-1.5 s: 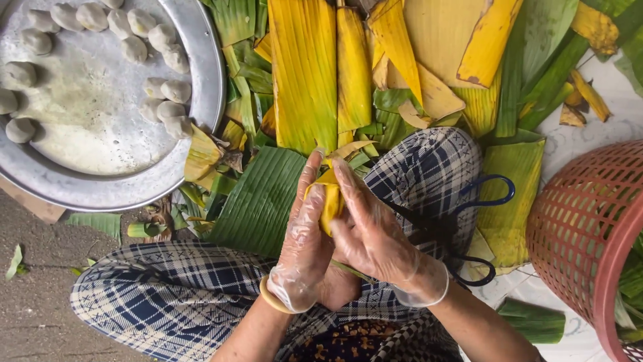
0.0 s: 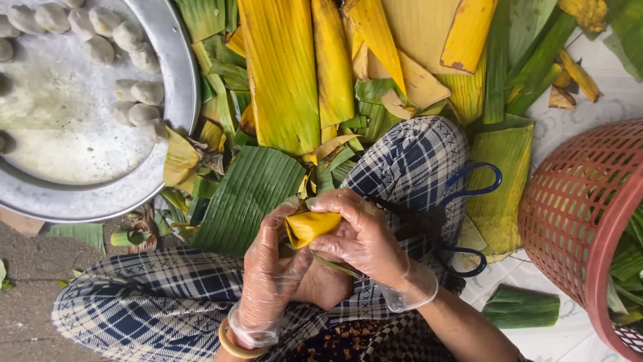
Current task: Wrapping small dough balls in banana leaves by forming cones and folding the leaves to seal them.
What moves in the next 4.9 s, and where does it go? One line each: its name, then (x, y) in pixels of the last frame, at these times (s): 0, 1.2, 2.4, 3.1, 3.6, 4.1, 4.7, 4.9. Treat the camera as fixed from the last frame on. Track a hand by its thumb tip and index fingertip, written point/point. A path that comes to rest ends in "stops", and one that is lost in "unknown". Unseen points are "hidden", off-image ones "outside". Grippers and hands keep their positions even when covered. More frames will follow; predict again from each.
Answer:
yellow banana-leaf packet: (311, 227) (288, 225) (283, 216) (318, 220) (337, 256) (425, 237) (291, 275) (248, 264)
thin leaf tying strip: (337, 265) (337, 265) (337, 265) (337, 265) (337, 265) (337, 265) (227, 195) (250, 215)
left hand: (317, 250)/(296, 209) (285, 239)/(279, 187) (278, 229)/(269, 205) (299, 220)/(308, 212) (339, 281)/(322, 239) (299, 250)/(290, 228) (248, 231)/(252, 222) (251, 271)/(249, 243)
right hand: (313, 244)/(314, 210) (307, 231)/(295, 193) (295, 238)/(303, 207) (319, 244)/(340, 191) (338, 272)/(345, 227) (451, 263)/(448, 215) (319, 284)/(305, 224) (269, 276)/(247, 236)

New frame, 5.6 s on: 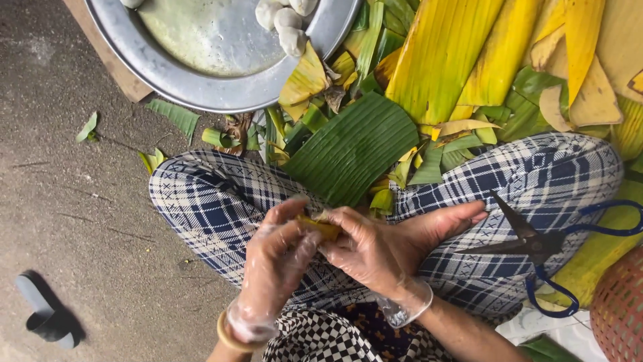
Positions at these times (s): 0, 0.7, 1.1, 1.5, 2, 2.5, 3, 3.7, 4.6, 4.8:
yellow banana-leaf packet: (320, 230) (327, 261) (317, 225) (334, 167) (334, 159) (347, 153) (347, 153) (354, 150) (350, 152) (344, 152)
thin leaf tying strip: (356, 207) (325, 240) (322, 213) (329, 159) (340, 136) (363, 123) (343, 145) (361, 141) (353, 137) (360, 146)
left hand: (323, 236)/(324, 237) (332, 255)/(326, 228) (330, 233)/(321, 203) (335, 175)/(338, 147) (327, 175)/(336, 126) (354, 163)/(354, 117) (352, 158)/(341, 140) (350, 151)/(349, 153) (351, 154)/(347, 150) (342, 158)/(348, 130)
right hand: (321, 251)/(315, 217) (325, 259)/(322, 246) (326, 226)/(329, 222) (338, 160)/(338, 132) (339, 149)/(338, 149) (346, 144)/(348, 143) (348, 175)/(345, 130) (353, 171)/(348, 137) (341, 157)/(344, 155) (352, 153)/(355, 155)

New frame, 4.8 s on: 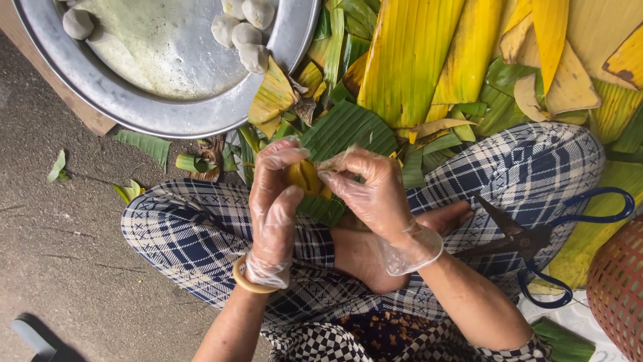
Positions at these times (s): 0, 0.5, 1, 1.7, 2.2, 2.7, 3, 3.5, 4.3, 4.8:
yellow banana-leaf packet: (307, 178) (309, 173) (306, 161) (306, 154) (305, 154) (310, 155) (309, 150) (305, 149) hidden hidden
thin leaf tying strip: (327, 166) (317, 167) (330, 224) (310, 157) (314, 144) (328, 164) (329, 132) (327, 128) hidden hidden
left hand: (303, 190)/(307, 157) (305, 163)/(305, 132) (292, 158)/(304, 131) (293, 146)/(301, 128) (283, 142)/(296, 127) (286, 144)/(303, 129) (292, 143)/(302, 126) (291, 142)/(294, 124) (279, 131)/(282, 118) (309, 158)/(310, 141)
right hand: (319, 175)/(321, 176) (330, 171)/(328, 163) (329, 177)/(320, 176) (317, 167)/(316, 154) (321, 163)/(317, 162) (318, 174)/(318, 177) (326, 161)/(325, 158) (323, 155)/(317, 153) outside (452, 128)/(452, 66)

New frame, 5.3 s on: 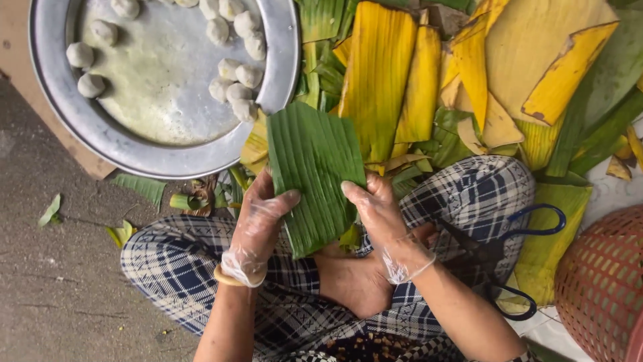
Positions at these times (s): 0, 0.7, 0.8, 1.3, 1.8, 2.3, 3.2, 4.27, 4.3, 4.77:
green banana leaf piece: (316, 176) (278, 185) (279, 193) (299, 219) (288, 203) (308, 184) (283, 201) (291, 207) (291, 205) (271, 190)
left hand: (305, 194)/(298, 162) (279, 227)/(249, 148) (275, 204)/(245, 145) (282, 215)/(297, 173) (268, 192)/(278, 170) (292, 187)/(297, 170) (282, 200)/(281, 160) (298, 228)/(279, 174) (297, 223)/(278, 173) (260, 177)/(258, 156)
right hand: (345, 183)/(343, 187) (331, 192)/(295, 171) (331, 195)/(293, 176) (315, 190)/(318, 191) (318, 194)/(316, 190) (338, 195)/(341, 182) (346, 202)/(320, 178) (312, 207)/(306, 183) (310, 208)/(303, 183) (299, 178)/(297, 128)

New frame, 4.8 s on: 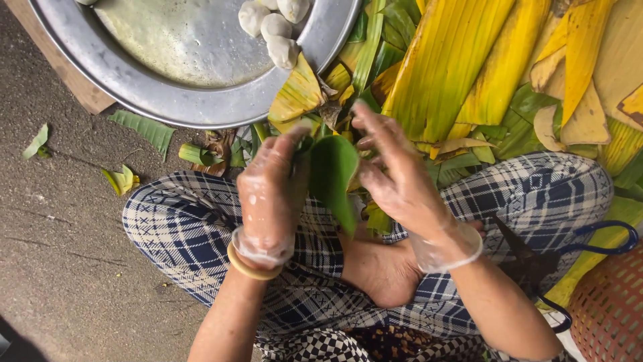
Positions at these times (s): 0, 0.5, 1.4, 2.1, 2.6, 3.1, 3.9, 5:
green banana leaf piece: (330, 176) (301, 140) (183, 70) (171, 63) (183, 71) (186, 72) (189, 74) (208, 77)
white dough ball: hidden hidden hidden outside outside outside hidden (204, 83)
left hand: (303, 151)/(308, 126) (282, 123)/(278, 99) (154, 72)/(138, 46) (135, 73)/(119, 46) (150, 74)/(137, 51) (153, 70)/(140, 51) (157, 78)/(147, 61) (182, 95)/(179, 70)
right hand: (348, 160)/(360, 97) (311, 132)/(311, 48) unknown

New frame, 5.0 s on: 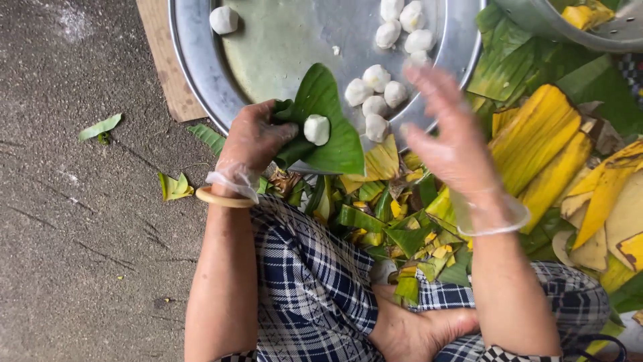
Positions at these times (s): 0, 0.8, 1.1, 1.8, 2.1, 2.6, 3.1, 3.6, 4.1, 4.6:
green banana leaf piece: (321, 126) (405, 180) (404, 186) (417, 213) (438, 240) (495, 267) outside outside outside hidden
large pale yellow banana leaf: (621, 216) (621, 216) (621, 216) (621, 216) (621, 216) (621, 216) (621, 216) outside outside (545, 167)
left hand: (297, 134)/(298, 110) (396, 212)/(394, 178) (396, 218)/(403, 180) (404, 219)/(416, 199) (427, 233)/(438, 220) (487, 279)/(492, 251) (572, 204)/(628, 228) (599, 204)/(621, 176) (635, 203)/(615, 201) (524, 213)/(513, 190)
right hand: (398, 134)/(395, 77) (394, 204)/(395, 186) (387, 210)/(394, 186) (407, 220)/(419, 191) (441, 238)/(446, 221) (481, 285)/(504, 261) outside outside outside (512, 207)/(515, 193)

